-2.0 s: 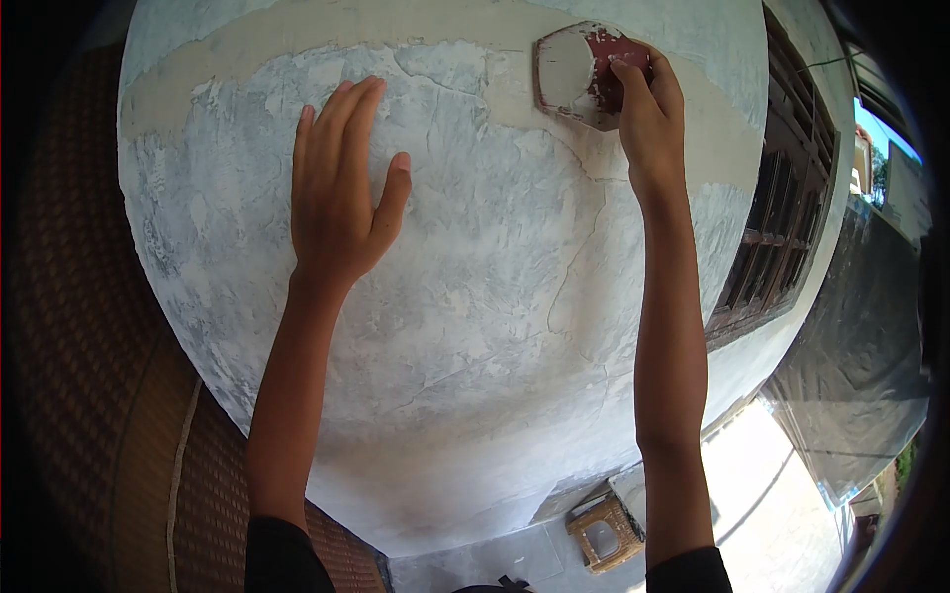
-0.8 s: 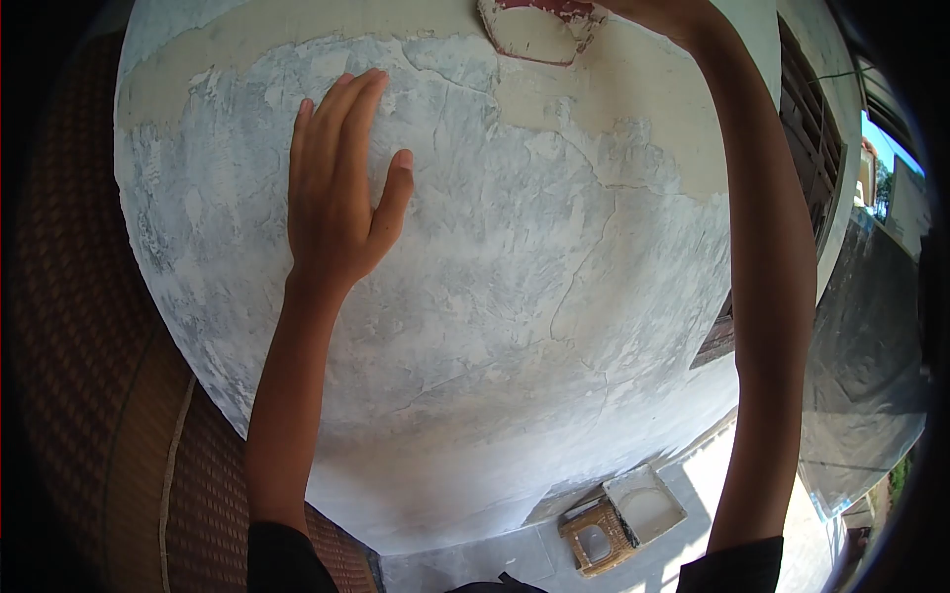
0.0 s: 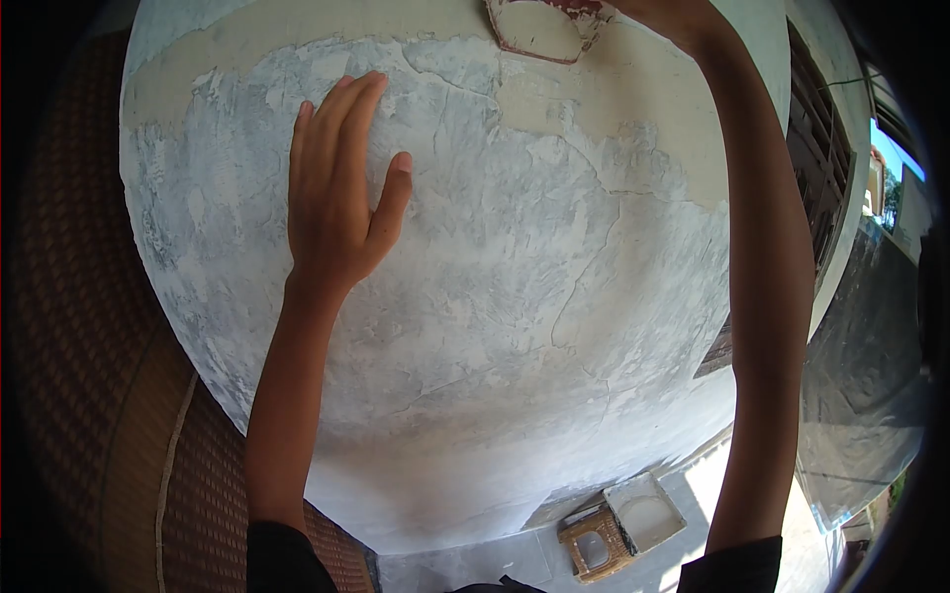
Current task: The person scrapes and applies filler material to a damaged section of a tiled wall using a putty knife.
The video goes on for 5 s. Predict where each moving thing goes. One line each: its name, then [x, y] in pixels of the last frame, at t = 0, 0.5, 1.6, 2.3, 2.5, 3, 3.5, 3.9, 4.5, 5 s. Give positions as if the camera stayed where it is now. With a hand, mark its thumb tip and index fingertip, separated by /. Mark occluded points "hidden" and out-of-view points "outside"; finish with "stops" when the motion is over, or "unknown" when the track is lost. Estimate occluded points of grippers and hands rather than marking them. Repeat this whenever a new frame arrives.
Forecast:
red plastic putty scraper: [546, 24] [580, 18] [621, 93] [593, 94] [568, 84] [586, 92] [595, 105] [574, 106] [594, 97] [615, 100]
right hand: outside outside [640, 81]/[654, 61] [620, 85]/[632, 66] [605, 78]/[621, 56] [618, 84]/[631, 66] [622, 96]/[632, 77] [613, 103]/[621, 80] [622, 90]/[636, 69] [643, 91]/[655, 75]

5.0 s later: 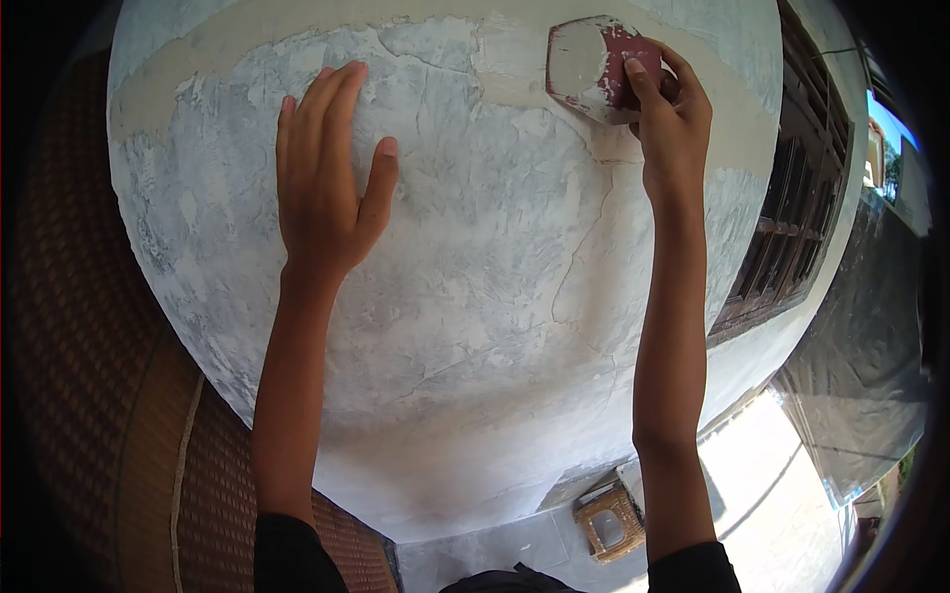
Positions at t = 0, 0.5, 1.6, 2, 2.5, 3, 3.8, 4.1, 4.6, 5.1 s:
red plastic putty scraper: [600, 70] [622, 74] [608, 65] [592, 37] [569, 15] [558, 16] [550, 9] [601, 10] [590, 81] [620, 91]
right hand: [627, 58]/[639, 43] [648, 62]/[658, 46] [645, 54]/[649, 36] outside outside outside outside outside [624, 74]/[635, 56] [649, 83]/[654, 67]

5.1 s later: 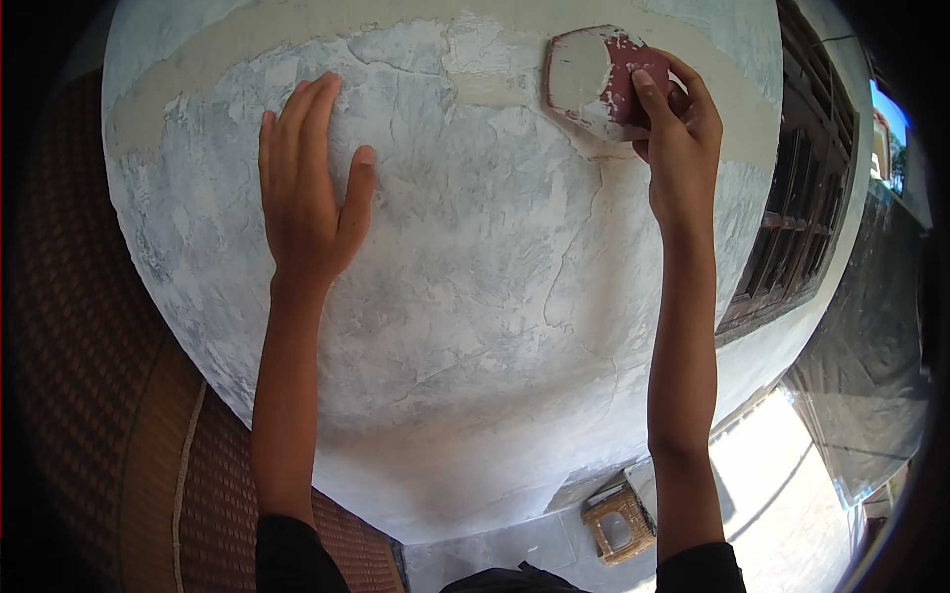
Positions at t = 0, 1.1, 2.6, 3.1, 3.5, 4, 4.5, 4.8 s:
red plastic putty scraper: [603, 83] [562, 65] [774, 321] [757, 417] [701, 467] [660, 497] stops
left hand: [360, 146]/[337, 81] [359, 146]/[338, 81] [701, 308]/[716, 267] [711, 394]/[720, 373] [673, 447]/[678, 435] [645, 481]/[650, 473] stops
right hand: [632, 73]/[638, 56] [597, 52]/[609, 36] [792, 327]/[789, 319] [768, 415]/[765, 415] [710, 463]/[709, 463] [666, 494]/[667, 491] [660, 494]/[660, 493] [659, 496]/[658, 494]

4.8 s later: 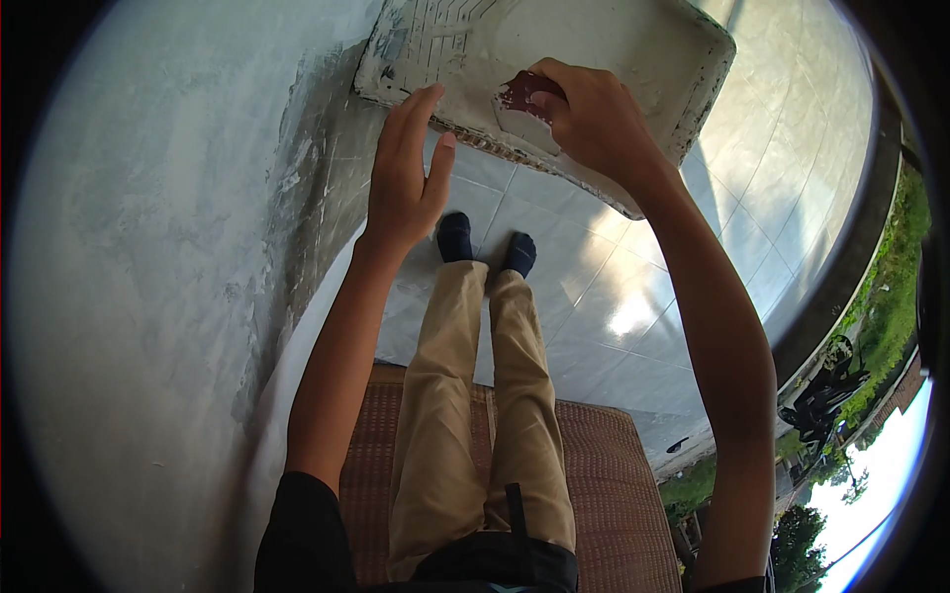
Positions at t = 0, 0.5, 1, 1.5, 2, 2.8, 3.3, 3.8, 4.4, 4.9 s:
red plastic putty scraper: [530, 107] [537, 109] [553, 111] [593, 75] hidden hidden hidden hidden hidden hidden
right hand: [540, 97]/[534, 83] [542, 90]/[535, 73] [553, 80]/[549, 66] [613, 46]/[585, 51] unknown

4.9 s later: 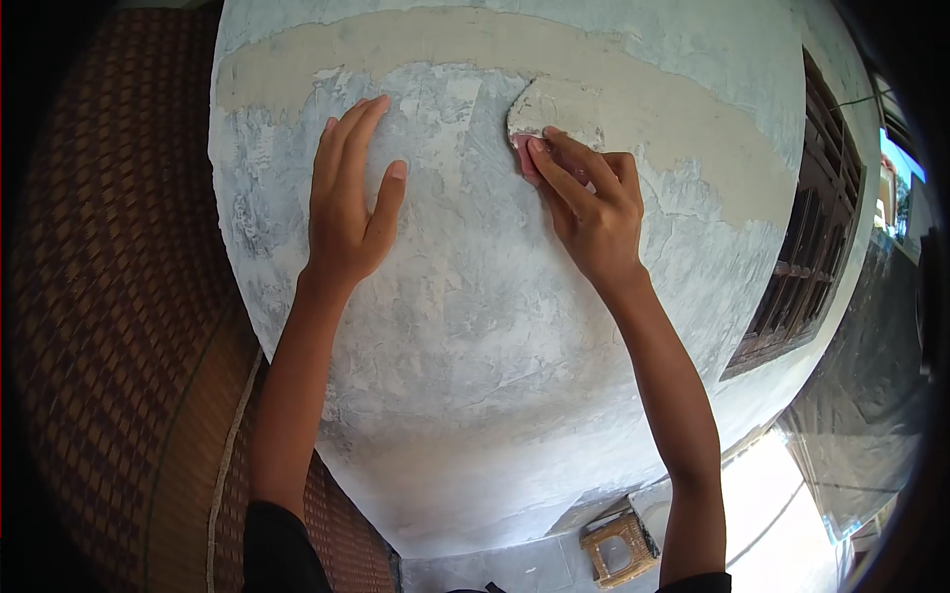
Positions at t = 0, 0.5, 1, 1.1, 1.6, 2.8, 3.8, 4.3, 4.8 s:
red plastic putty scraper: [552, 125] [537, 135] [527, 159] [526, 163] [558, 204] [627, 119] [574, 103] [597, 114] [591, 106]
right hand: [539, 174]/[533, 148] [536, 176]/[529, 155] [531, 191]/[525, 182] [532, 197]/[527, 189] [568, 255]/[557, 233] [648, 106]/[642, 117] [604, 91]/[606, 100] [631, 104]/[628, 110] [624, 98]/[624, 105]

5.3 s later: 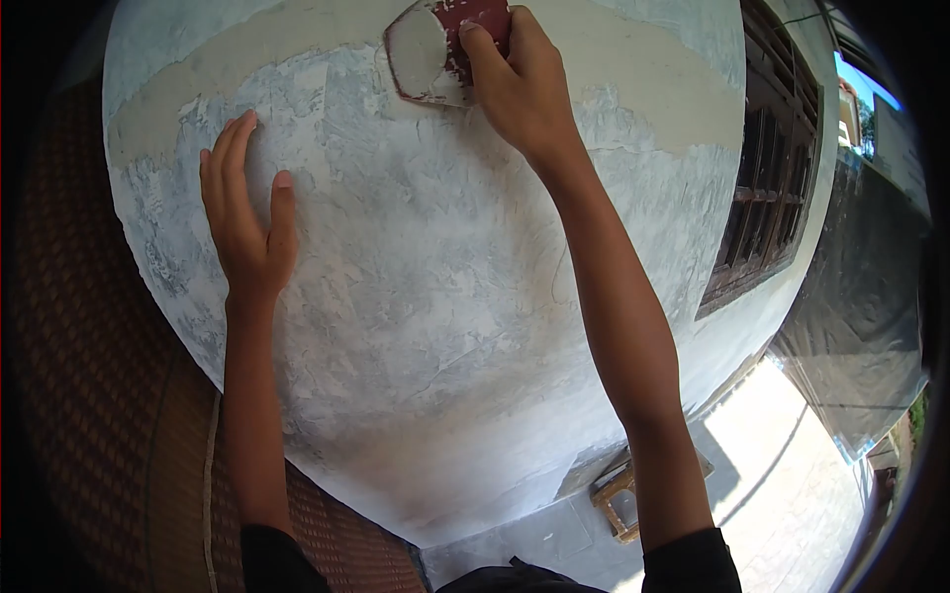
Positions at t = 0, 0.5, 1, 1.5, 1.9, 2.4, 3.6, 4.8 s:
red plastic putty scraper: [442, 49] [451, 45] [620, 65] [491, 57] [430, 60] [439, 60] [596, 71] [545, 55]
right hand: [475, 26]/[487, 33] [476, 21]/[487, 34] [638, 54]/[634, 64] [516, 38]/[514, 49] [470, 28]/[472, 46] [465, 33]/[476, 50] [622, 57]/[608, 59] [570, 47]/[574, 58]

